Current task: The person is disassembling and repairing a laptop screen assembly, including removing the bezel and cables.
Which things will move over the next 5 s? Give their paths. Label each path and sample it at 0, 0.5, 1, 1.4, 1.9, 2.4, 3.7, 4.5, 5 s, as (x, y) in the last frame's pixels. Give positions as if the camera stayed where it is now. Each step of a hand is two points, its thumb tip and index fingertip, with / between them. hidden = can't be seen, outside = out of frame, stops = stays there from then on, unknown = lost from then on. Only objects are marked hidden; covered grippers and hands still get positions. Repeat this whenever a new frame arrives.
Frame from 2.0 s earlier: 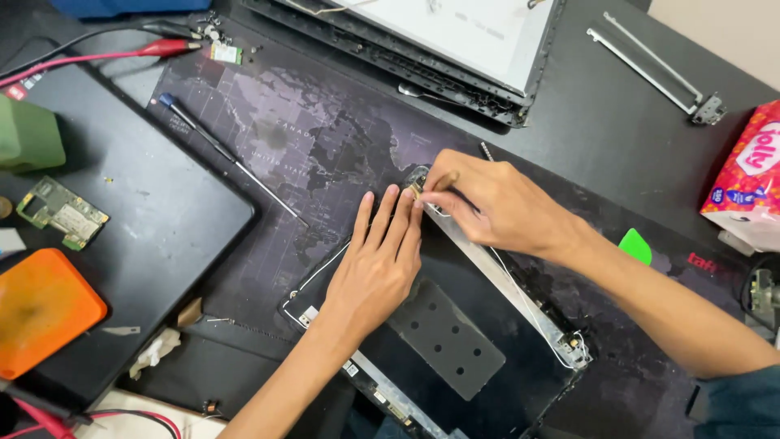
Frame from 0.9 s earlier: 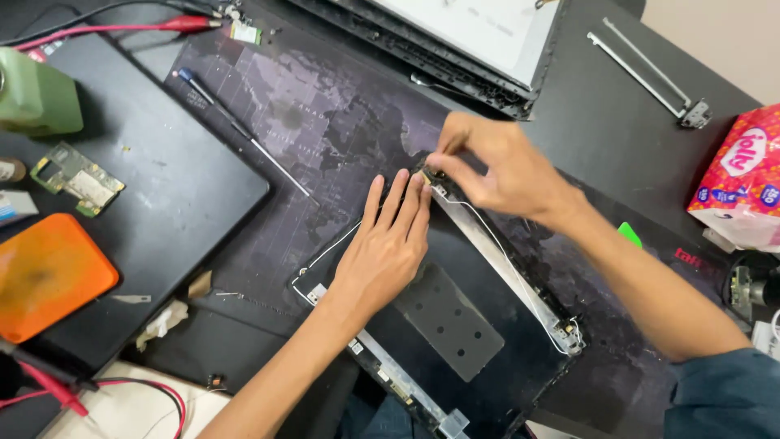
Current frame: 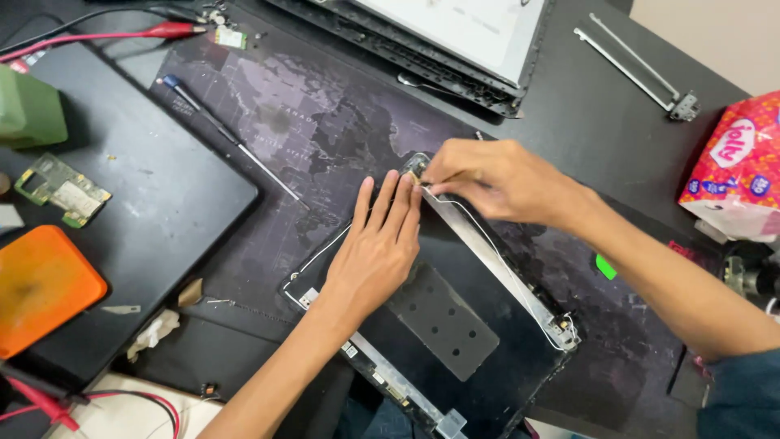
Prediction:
small wooden-handled brush: (444, 178) (465, 169) (470, 176) (479, 171) (446, 154) (434, 169) (425, 175) (409, 134) (441, 157)
right hand: (441, 188)/(441, 179) (456, 179)/(458, 174) (457, 190)/(458, 182) (459, 189)/(461, 183) (427, 171)/(431, 163) (423, 172)/(417, 165) (420, 170)/(416, 165) (400, 160)/(409, 147) (437, 190)/(443, 165)

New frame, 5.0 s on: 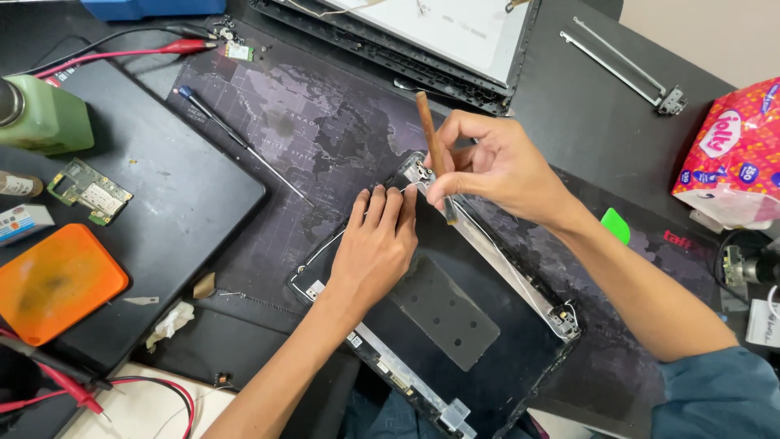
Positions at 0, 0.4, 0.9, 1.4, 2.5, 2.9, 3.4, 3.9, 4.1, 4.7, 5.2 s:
small wooden-handled brush: (435, 156) (455, 164) (458, 144) (444, 153) (468, 152) (469, 152) (458, 159) (456, 135) (450, 143) (433, 165) (434, 154)
right hand: (432, 187)/(437, 163) (443, 204)/(458, 168) (457, 163)/(439, 144) (435, 165)/(437, 157) (458, 164)/(461, 154) (459, 167)/(459, 157) (466, 168)/(454, 162) (441, 153)/(446, 148) (438, 153)/(442, 148) (434, 173)/(432, 162) (436, 169)/(434, 158)

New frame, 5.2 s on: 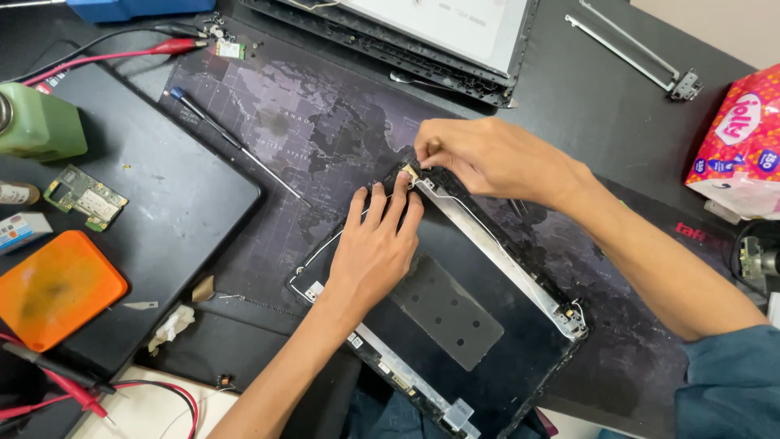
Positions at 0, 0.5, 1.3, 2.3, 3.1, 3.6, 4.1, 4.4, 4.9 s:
small wooden-handled brush: (430, 150) (423, 145) (428, 165) (512, 208) stops
green rubber air blower: hidden hidden hidden outside outside (696, 203) (470, 153) (459, 133) (447, 131)
left hand: (410, 232)/(411, 192) (410, 231)/(411, 193) (408, 231)/(410, 194) (515, 256)/(526, 238) (607, 323)/(625, 301) (438, 224)/(429, 175) (420, 219)/(410, 176) stops
right hand: (428, 165)/(425, 154) (419, 164)/(424, 149) (427, 174)/(424, 162) outside outside outside/(706, 197) (536, 52)/(494, 147) (538, 29)/(467, 116) (489, 17)/(459, 111)

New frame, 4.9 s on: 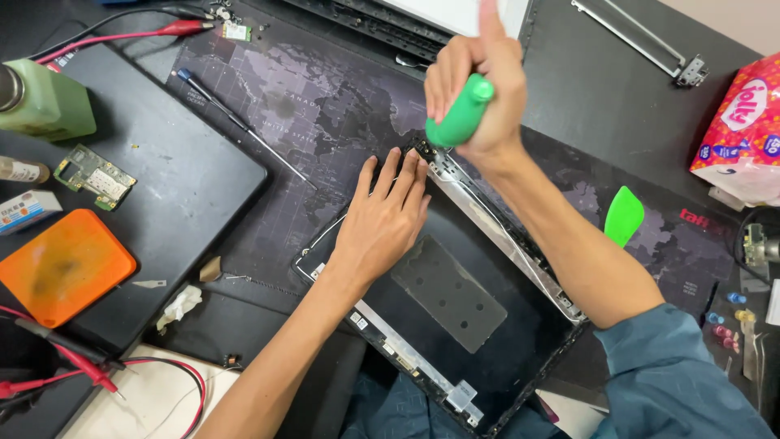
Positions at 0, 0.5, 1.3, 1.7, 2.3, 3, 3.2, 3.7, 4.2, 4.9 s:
small wooden-handled brush: (520, 195) (520, 195) (520, 195) (520, 195) (520, 195) (520, 195) (520, 195) (521, 180) (575, 146) (479, 133)
green rubber air blower: (461, 115) (460, 111) (491, 129) (516, 133) (554, 162) (597, 174) stops
thin white antenna cable: (477, 201) (477, 201) (477, 201) (477, 201) (477, 201) (457, 199) (454, 228) (453, 211) stops
left hand: (426, 200)/(420, 161) (426, 200)/(420, 161) (427, 200)/(420, 163) (426, 202)/(422, 164) (426, 200)/(426, 164) (427, 203)/(439, 167) (444, 215)/(459, 180) (454, 250)/(471, 218) (440, 224)/(452, 167) (434, 209)/(433, 155)
right hand: outside/(473, 96) (505, 5)/(483, 95) (558, 26)/(497, 113) (575, 44)/(517, 127) (535, 112)/(560, 126) (536, 292)/(546, 286) (527, 310)/(538, 304) (537, 221)/(545, 199) (538, 187)/(553, 162) (461, 155)/(468, 147)

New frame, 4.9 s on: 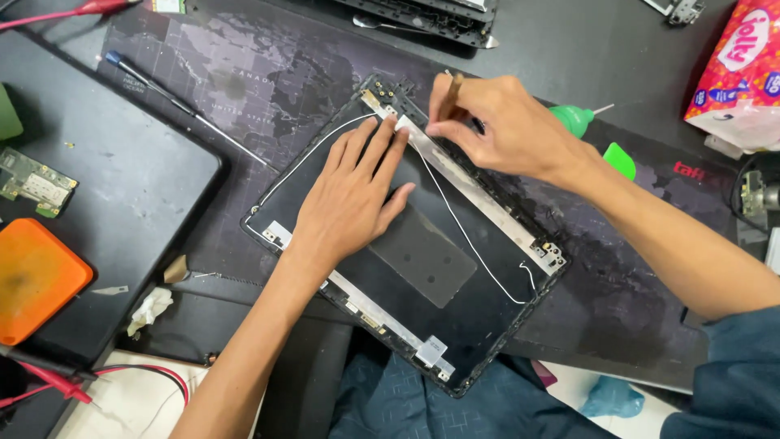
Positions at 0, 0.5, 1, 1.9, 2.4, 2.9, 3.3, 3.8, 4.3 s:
small wooden-handled brush: (448, 101) (429, 127) (437, 122) (428, 76) (424, 67) (440, 81) (441, 87) (448, 67) (458, 48)
right hand: (429, 129)/(437, 119) (425, 146)/(423, 134) (434, 143)/(431, 128) (413, 111)/(419, 96) (403, 103)/(412, 95) (414, 101)/(422, 98) (418, 108)/(417, 106) (416, 92)/(426, 87) (427, 79)/(436, 68)

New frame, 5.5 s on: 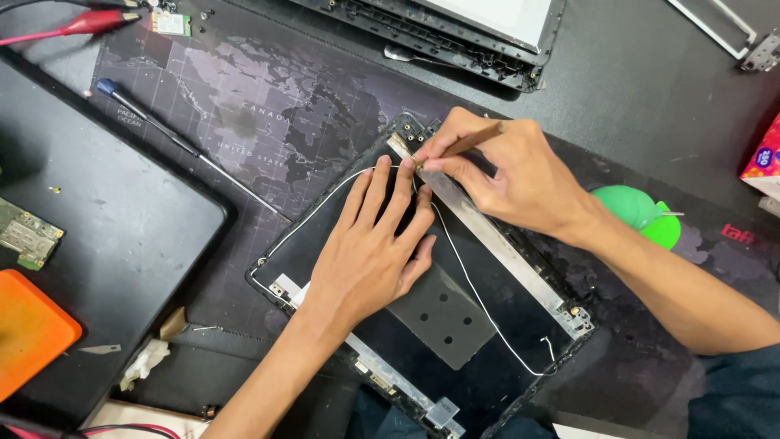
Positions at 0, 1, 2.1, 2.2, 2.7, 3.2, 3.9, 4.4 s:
small wooden-handled brush: (458, 146) (439, 146) (419, 111) (423, 101) (419, 121) (409, 106) (450, 122) (569, 175)
left hand: (432, 238)/(426, 187) (430, 247)/(424, 196) (427, 249)/(421, 199) (427, 249)/(421, 200) (426, 249)/(422, 202) (426, 250)/(421, 203) (430, 249)/(428, 200) (415, 243)/(426, 201)
right hand: (436, 162)/(434, 155) (418, 173)/(422, 162) (404, 149)/(414, 129) (406, 145)/(417, 127) (405, 159)/(416, 143) (397, 150)/(409, 130) (428, 161)/(436, 144) (588, 198)/(593, 186)

